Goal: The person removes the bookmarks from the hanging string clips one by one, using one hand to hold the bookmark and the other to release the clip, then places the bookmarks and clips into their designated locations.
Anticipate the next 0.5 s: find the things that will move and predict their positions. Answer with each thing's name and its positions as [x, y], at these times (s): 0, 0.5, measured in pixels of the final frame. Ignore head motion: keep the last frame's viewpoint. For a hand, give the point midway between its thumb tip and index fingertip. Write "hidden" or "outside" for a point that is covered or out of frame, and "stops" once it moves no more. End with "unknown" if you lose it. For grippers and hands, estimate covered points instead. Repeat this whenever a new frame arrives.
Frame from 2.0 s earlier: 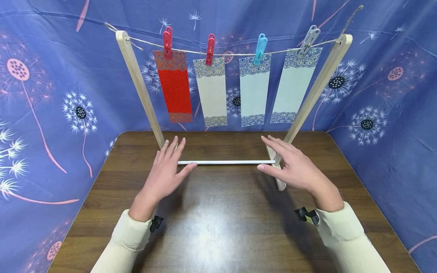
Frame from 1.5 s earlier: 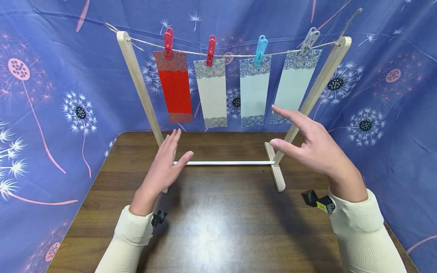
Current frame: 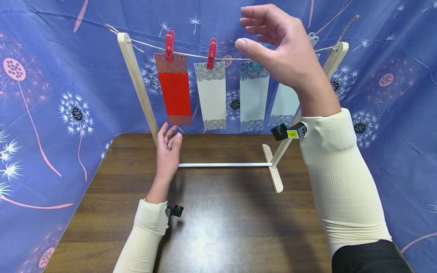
right hand: [247, 27] [220, 11]

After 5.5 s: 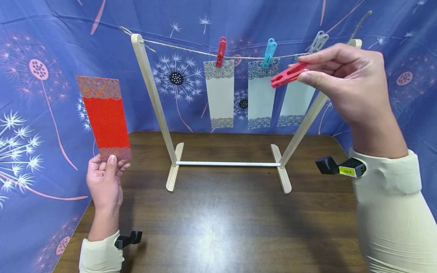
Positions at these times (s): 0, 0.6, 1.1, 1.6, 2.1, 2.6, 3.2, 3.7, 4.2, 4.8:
red bookmark with gold ends: [107, 122] [110, 135] [119, 150] [122, 159] [125, 169] [129, 176] [132, 179] stops
red clothespin: [290, 74] [326, 113] [340, 146] [336, 166] [328, 178] [325, 186] [323, 191] stops
left hand: [112, 154] [110, 166] [112, 178] [111, 188] [114, 196] [117, 200] [117, 204] [114, 207] [110, 207] [110, 205]
right hand: [310, 65] [348, 107] [359, 144] [351, 168] [342, 181] [337, 190] [336, 193] [334, 194] [335, 193] [342, 190]

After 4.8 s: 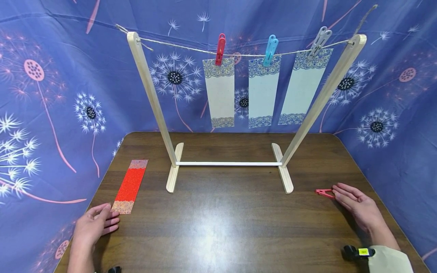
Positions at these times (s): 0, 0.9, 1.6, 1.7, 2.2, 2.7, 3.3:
left hand: [109, 207] [117, 172] [133, 145] [138, 143] [165, 135] [184, 131] [199, 124]
right hand: [345, 190] [365, 157] [383, 109] [385, 100] [390, 56] [392, 17] outside

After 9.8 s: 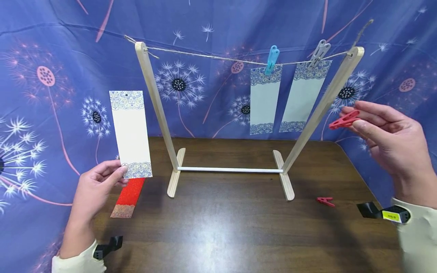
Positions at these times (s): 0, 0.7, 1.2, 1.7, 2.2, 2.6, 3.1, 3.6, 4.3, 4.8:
cream bookmark with patterned ends: [131, 135] [118, 164] [120, 178] [126, 186] [132, 192] [134, 194] [134, 195] [137, 196] stops
red clothespin: [345, 121] [382, 152] [369, 179] [357, 193] [350, 207] [348, 210] [344, 211] stops
left hand: [128, 169] [108, 189] [108, 203] [113, 211] [117, 214] [119, 214] [120, 216] [120, 216] [122, 204] [143, 179]
right hand: [365, 112] [403, 148] [388, 176] [375, 197] [367, 210] [362, 213] [357, 213] [355, 214] [373, 203] [376, 165]

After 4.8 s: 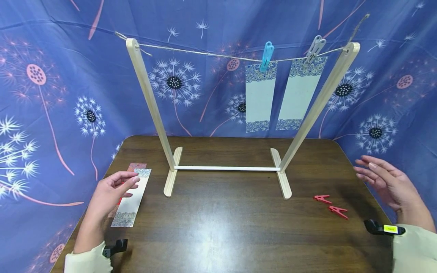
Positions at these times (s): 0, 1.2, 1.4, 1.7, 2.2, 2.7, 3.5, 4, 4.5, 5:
white bookmark with blue patterned ends: [259, 99] [259, 99] [259, 99] [259, 99] [259, 99] [259, 99] [258, 102] [257, 107] [255, 107] [253, 109]
left hand: [139, 178] [198, 143] [207, 140] [221, 137] [241, 130] [250, 126] [254, 131] [252, 136] [247, 134] [245, 136]
right hand: [373, 163] [345, 92] [336, 84] [322, 72] [308, 46] [294, 37] [285, 41] [278, 47] [279, 45] [289, 38]

